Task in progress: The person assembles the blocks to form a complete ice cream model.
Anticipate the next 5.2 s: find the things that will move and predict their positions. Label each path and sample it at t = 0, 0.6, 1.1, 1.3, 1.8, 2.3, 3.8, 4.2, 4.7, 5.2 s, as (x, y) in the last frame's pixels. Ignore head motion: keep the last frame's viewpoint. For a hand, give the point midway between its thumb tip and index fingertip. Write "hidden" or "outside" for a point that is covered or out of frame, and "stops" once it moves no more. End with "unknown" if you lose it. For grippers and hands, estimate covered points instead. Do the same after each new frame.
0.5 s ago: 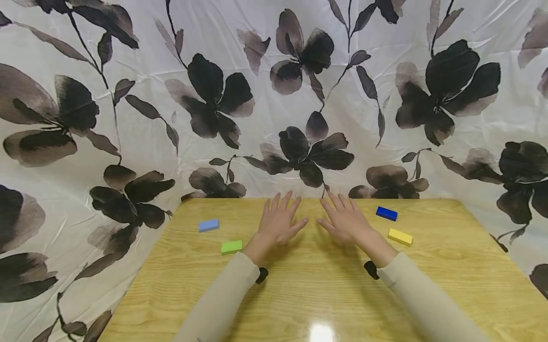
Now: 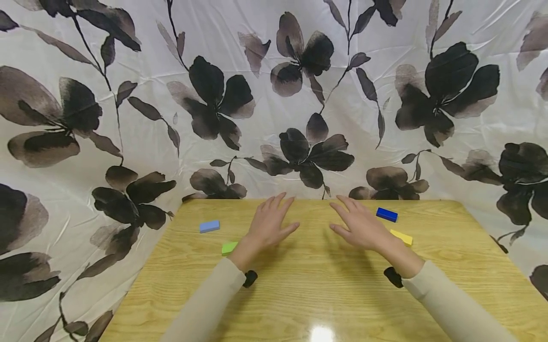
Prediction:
green block: (230, 248) (230, 248) (230, 248) (230, 248) (230, 248) (232, 247) (241, 245) (250, 242) (259, 241) (263, 241)
plain wooden block: hidden (407, 274) (407, 274) (407, 274) (407, 274) (406, 274) (383, 263) (372, 261) (362, 259) (355, 258)
left hand: (288, 209) (263, 215) (242, 223) (235, 226) (227, 241) (225, 248) (234, 245) (243, 243) (252, 242) (257, 242)
right hand: (322, 213) (350, 219) (373, 235) (379, 244) (389, 267) (394, 273) (375, 266) (364, 263) (353, 262) (347, 260)

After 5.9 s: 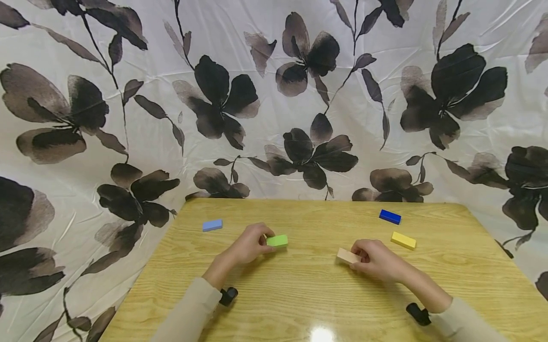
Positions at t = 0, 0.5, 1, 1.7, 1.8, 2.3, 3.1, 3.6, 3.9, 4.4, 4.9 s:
green block: (277, 241) (282, 242) (289, 243) (302, 249) (303, 250) (312, 252) (316, 254) stops
plain wooden block: (348, 257) (343, 256) (340, 258) (334, 263) (334, 264) (331, 267) (327, 272) (321, 272) stops
left hand: (269, 243) (274, 243) (281, 244) (292, 249) (294, 250) (302, 252) (305, 255) stops
right hand: (341, 259) (336, 259) (333, 260) (327, 265) (327, 266) (324, 269) (323, 276) (317, 279) stops

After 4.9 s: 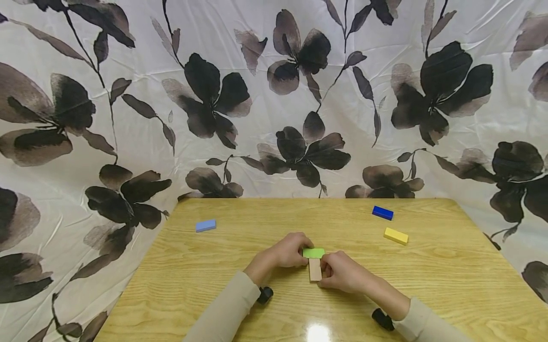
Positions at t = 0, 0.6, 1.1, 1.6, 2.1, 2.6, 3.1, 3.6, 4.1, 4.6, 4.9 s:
left hand: (303, 254) (301, 250) (286, 249) (263, 242) (234, 231) (213, 222) (201, 223) (200, 224) (200, 226) stops
right hand: (311, 277) (316, 277) (328, 273) (350, 263) (371, 250) (385, 236) (391, 235) (393, 238) stops

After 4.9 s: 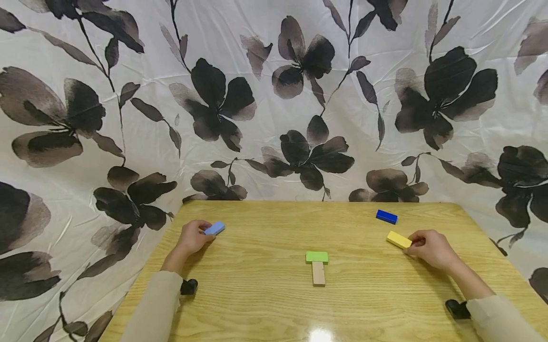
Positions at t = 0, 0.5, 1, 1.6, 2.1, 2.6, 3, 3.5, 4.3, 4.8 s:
light blue block: (214, 229) (220, 227) (229, 226) (241, 225) (251, 226) (260, 226) (268, 227) (275, 228) (286, 230) (291, 231)
yellow block: (398, 240) (393, 239) (386, 239) (380, 240) (375, 240) (369, 241) (363, 241) (355, 241) (346, 240) (342, 239)
left hand: (207, 230) (212, 227) (220, 226) (231, 225) (242, 226) (251, 227) (257, 228) (264, 229) (275, 231) (280, 232)
right hand: (396, 244) (389, 244) (383, 243) (377, 244) (372, 244) (365, 245) (359, 245) (352, 244) (343, 243) (340, 242)

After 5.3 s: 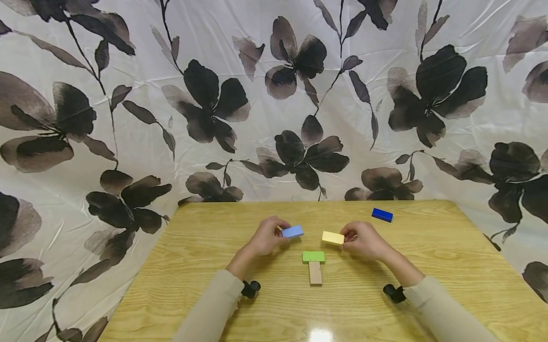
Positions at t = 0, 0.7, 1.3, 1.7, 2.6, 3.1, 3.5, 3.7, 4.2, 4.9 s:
light blue block: (293, 232) (299, 231) (303, 232) (305, 233) (307, 233) (308, 234) stops
yellow block: (333, 238) (327, 239) (324, 240) (323, 242) (320, 243) (318, 245) (317, 245) stops
left hand: (282, 233) (290, 233) (293, 233) (295, 234) stops
right hand: (331, 240) (325, 241) (322, 243) (321, 244) (318, 245) (316, 245) (315, 246) (316, 245) (316, 240) (312, 238)

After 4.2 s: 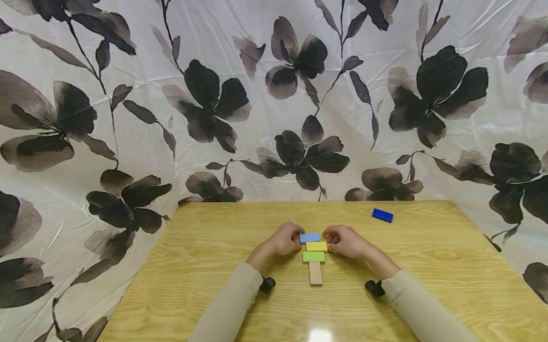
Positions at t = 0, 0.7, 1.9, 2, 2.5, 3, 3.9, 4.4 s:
left hand: (295, 237) (297, 237) (296, 237) (296, 237) (296, 237) (293, 237) (300, 252) (305, 253)
right hand: (316, 240) (312, 238) (313, 240) (312, 240) (313, 240) (320, 242) (353, 235) (370, 227)

